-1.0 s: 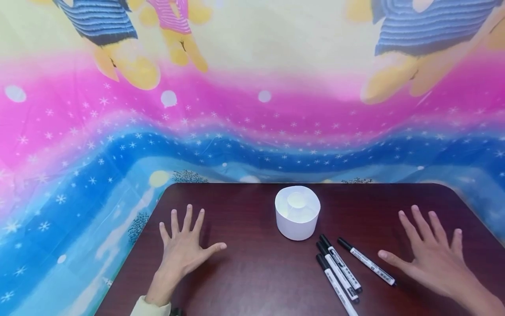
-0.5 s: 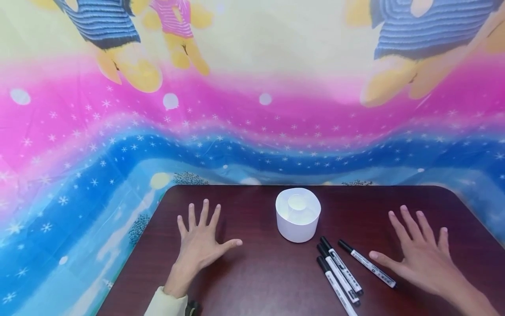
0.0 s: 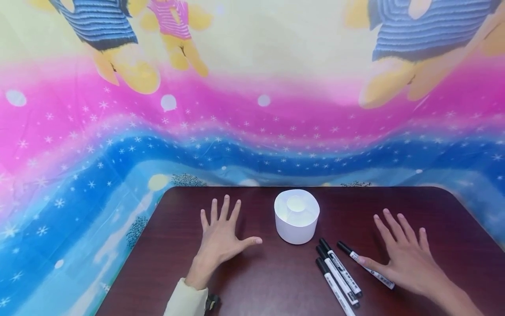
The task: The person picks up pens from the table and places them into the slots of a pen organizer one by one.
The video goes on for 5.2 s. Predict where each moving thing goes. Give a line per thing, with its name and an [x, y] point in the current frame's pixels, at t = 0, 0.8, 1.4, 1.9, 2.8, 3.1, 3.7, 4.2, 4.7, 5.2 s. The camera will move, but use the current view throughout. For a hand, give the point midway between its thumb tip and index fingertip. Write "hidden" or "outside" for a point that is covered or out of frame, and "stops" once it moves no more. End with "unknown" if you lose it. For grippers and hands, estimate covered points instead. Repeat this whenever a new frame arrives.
white marker with black cap: [365, 264] [365, 264] [365, 264] [365, 264] [366, 264] [366, 263] [355, 223] [343, 195] [336, 188] [324, 191]
left hand: [251, 219] [274, 216] [283, 214] [284, 212] [290, 212] stops
right hand: [372, 237] [361, 243] [360, 248] [365, 250] [362, 260] [362, 256] [356, 213] [348, 192] [341, 185] [330, 187]

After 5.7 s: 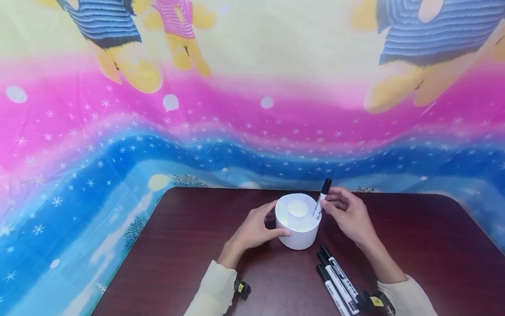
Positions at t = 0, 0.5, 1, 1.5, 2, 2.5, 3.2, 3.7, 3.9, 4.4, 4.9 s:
white marker with black cap: [321, 199] [319, 201] [319, 202] [284, 191] stops
right hand: [326, 196] [324, 199] [322, 201] [325, 198] [328, 196] [328, 197] [336, 220] [339, 252] [339, 261] [338, 269] [344, 256]

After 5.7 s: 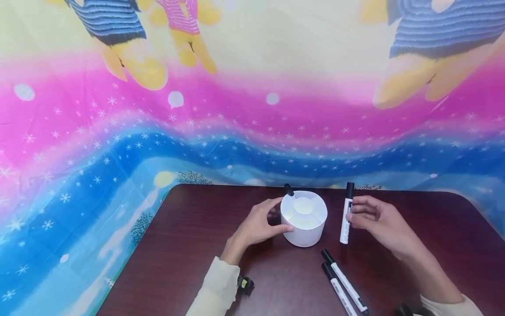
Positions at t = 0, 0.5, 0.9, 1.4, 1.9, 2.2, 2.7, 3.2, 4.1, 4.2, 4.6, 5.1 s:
white marker with black cap: [347, 213] [341, 193] [338, 191] [331, 195] [330, 193] [329, 193] [328, 194] [294, 188] stops
right hand: [351, 208] [346, 190] [344, 190] [336, 193] [334, 193] [333, 194] [331, 194] [336, 198] [346, 233] [345, 236] [342, 250] [339, 261]

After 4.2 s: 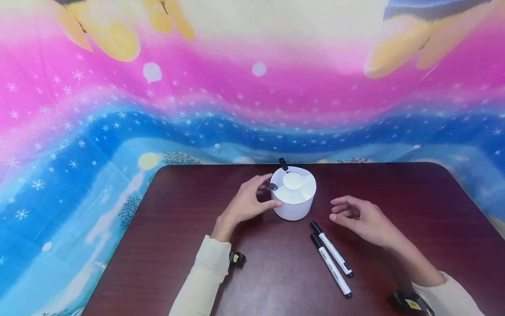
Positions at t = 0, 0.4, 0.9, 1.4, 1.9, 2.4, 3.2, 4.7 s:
white marker with black cap: [331, 248] [331, 248] [331, 248] [332, 249] [332, 248] [336, 217] [330, 180] [333, 167]
right hand: [333, 211] [330, 224] [327, 234] [327, 239] [328, 242] [336, 208] [336, 175] [339, 163]

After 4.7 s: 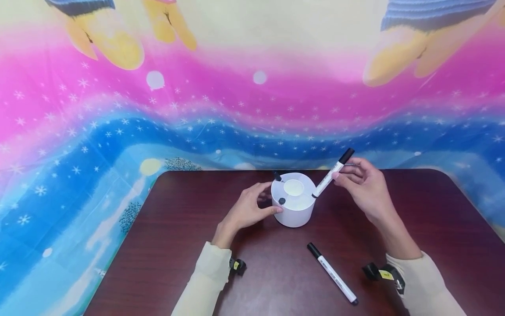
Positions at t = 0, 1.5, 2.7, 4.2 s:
white marker with black cap: [333, 173] [315, 177] [278, 178] [278, 178]
right hand: [340, 169] [321, 172] [334, 182] [333, 229]

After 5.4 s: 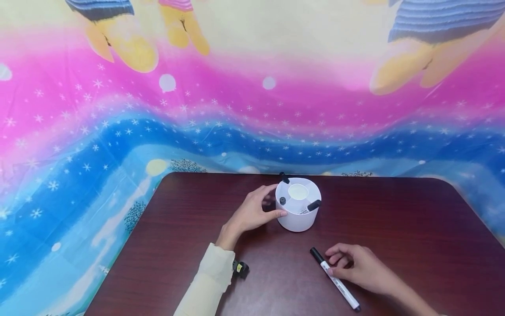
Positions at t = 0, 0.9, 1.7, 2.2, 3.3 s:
white marker with black cap: [335, 279] [340, 237] [339, 190] [338, 178] [322, 181]
right hand: [328, 266] [339, 229] [345, 184] [342, 174] [328, 177]

